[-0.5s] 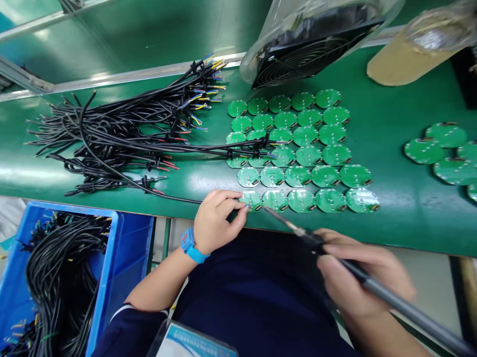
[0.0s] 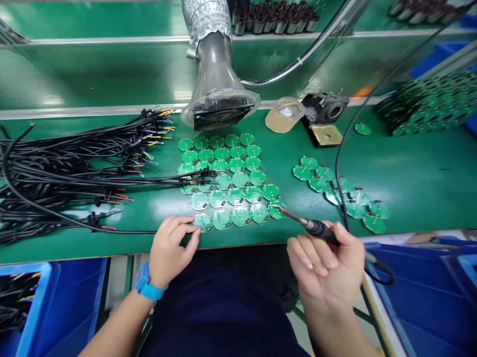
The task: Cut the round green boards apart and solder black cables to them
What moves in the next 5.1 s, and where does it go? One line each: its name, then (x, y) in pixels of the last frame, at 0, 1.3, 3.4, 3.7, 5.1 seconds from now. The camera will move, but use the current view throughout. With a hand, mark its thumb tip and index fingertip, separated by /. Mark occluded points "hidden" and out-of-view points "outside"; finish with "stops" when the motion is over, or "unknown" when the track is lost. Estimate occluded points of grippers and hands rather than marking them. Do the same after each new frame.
soldering iron: (324, 232) (309, 213) hidden hidden hidden
right hand: (338, 224)/(327, 231) (304, 210)/(299, 200) unknown

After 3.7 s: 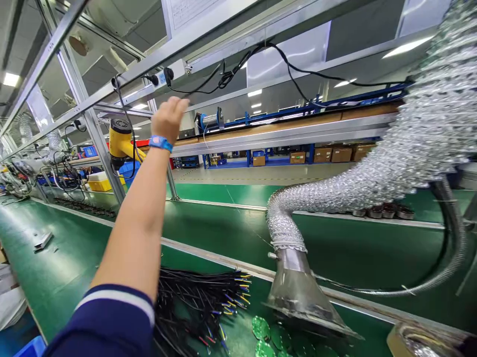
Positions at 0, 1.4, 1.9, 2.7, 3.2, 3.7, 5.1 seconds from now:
thin solder wire: (222, 180) (232, 195) (211, 239) (218, 211) (214, 219) (217, 225) (220, 232)
left hand: (185, 112)/(184, 109) (310, 281)/(308, 284) outside outside/(299, 356) outside outside outside

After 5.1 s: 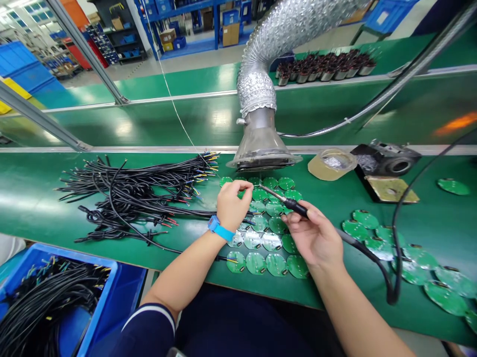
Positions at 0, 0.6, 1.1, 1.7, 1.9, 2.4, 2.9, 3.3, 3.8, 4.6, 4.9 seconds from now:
soldering iron: (306, 212) (304, 213) (314, 215) (319, 217) (319, 225) (316, 323) (297, 347) (292, 344) (285, 348) (282, 343) (273, 342)
thin solder wire: (176, 111) (176, 112) (162, 112) (202, 96) stops
left hand: (250, 189)/(253, 189) (250, 188)/(254, 189) (249, 149)/(249, 146) (244, 210)/(246, 195) (227, 262)/(226, 255) (229, 269)/(227, 270) (233, 270)/(226, 274) (232, 270)/(226, 273) (231, 269)/(226, 272) (231, 268)/(227, 271) (232, 268)/(229, 274)
right hand: (308, 211)/(302, 204) (308, 213)/(301, 205) (315, 212)/(309, 205) (320, 216)/(316, 209) (318, 224)/(314, 216) (300, 308)/(293, 295) (278, 326)/(267, 314) (275, 323)/(263, 310) (268, 328)/(256, 315) (266, 318)/(258, 309) (262, 320)/(251, 310)

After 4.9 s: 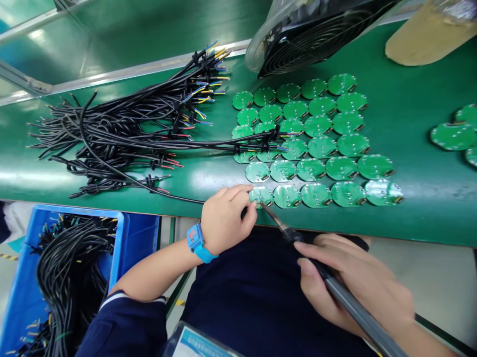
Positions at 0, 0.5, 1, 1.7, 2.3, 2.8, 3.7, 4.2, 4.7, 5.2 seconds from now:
soldering iron: (329, 280) (327, 282) (362, 274) (364, 251) (362, 262) hidden hidden hidden (410, 240) (446, 301)
black cable with coloured leads: hidden hidden hidden hidden hidden hidden (131, 128) (145, 127) (143, 164) (173, 164)
left hand: (254, 204)/(250, 212) (254, 201)/(251, 208) (253, 202)/(252, 209) (256, 202)/(255, 204) (254, 197)/(255, 204) (261, 197)/(252, 198) (302, 131)/(304, 136) (303, 140)/(273, 159) (283, 197)/(279, 206) (292, 205)/(284, 213)
right hand: (305, 255)/(292, 246) (301, 255)/(290, 247) (324, 250)/(310, 240) (324, 234)/(317, 224) (318, 236)/(309, 233) unknown

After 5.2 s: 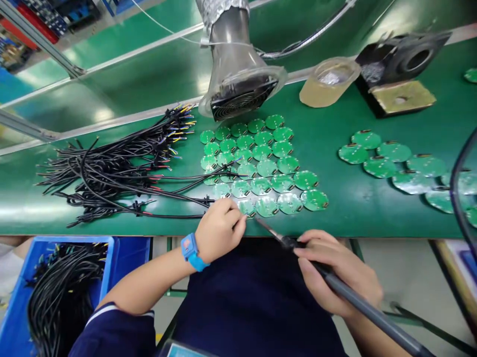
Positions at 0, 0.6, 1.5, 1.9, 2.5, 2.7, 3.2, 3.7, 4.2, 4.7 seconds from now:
soldering iron: (328, 278) (310, 273) (299, 277) (300, 280) (307, 270) (306, 268) (329, 271) (346, 271) (372, 282) (359, 279)
black cable with coloured leads: hidden hidden hidden hidden hidden hidden (166, 177) (163, 177) (173, 187) (174, 190)
left hand: (244, 218)/(242, 225) (242, 215)/(240, 222) (243, 214)/(239, 221) (242, 213)/(239, 220) (241, 211)/(242, 216) (242, 211)/(243, 216) (240, 209)/(239, 216) (243, 175)/(239, 175) (248, 193)/(255, 193) (269, 214)/(264, 218)
right hand: (301, 256)/(296, 259) (285, 253)/(277, 253) (275, 252)/(266, 248) (278, 254)/(269, 251) (280, 243)/(273, 240) (278, 242)/(270, 240) (297, 248)/(291, 241) (315, 252)/(314, 242) (335, 260)/(332, 253) (322, 253)/(317, 250)

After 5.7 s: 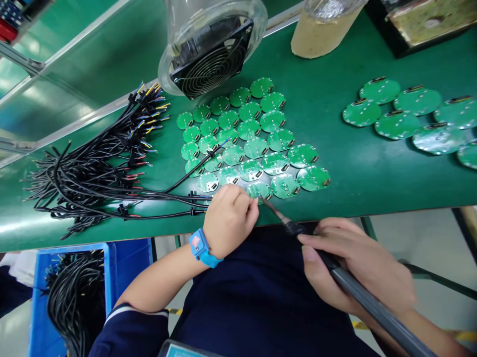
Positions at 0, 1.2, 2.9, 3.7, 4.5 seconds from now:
soldering iron: (339, 275) (366, 260) (352, 215) (432, 277) (410, 274)
black cable with coloured leads: (153, 193) (152, 194) hidden (164, 194) (164, 194)
black cable with coloured leads: hidden hidden (115, 201) (181, 193) (183, 192)
left hand: (257, 201)/(252, 208) (254, 199)/(251, 206) (201, 191)/(204, 192) (285, 193)/(282, 205) (285, 191)/(283, 203)
right hand: (302, 243)/(292, 241) (318, 233)/(312, 227) (316, 200)/(314, 186) (368, 251)/(380, 250) (351, 243)/(349, 238)

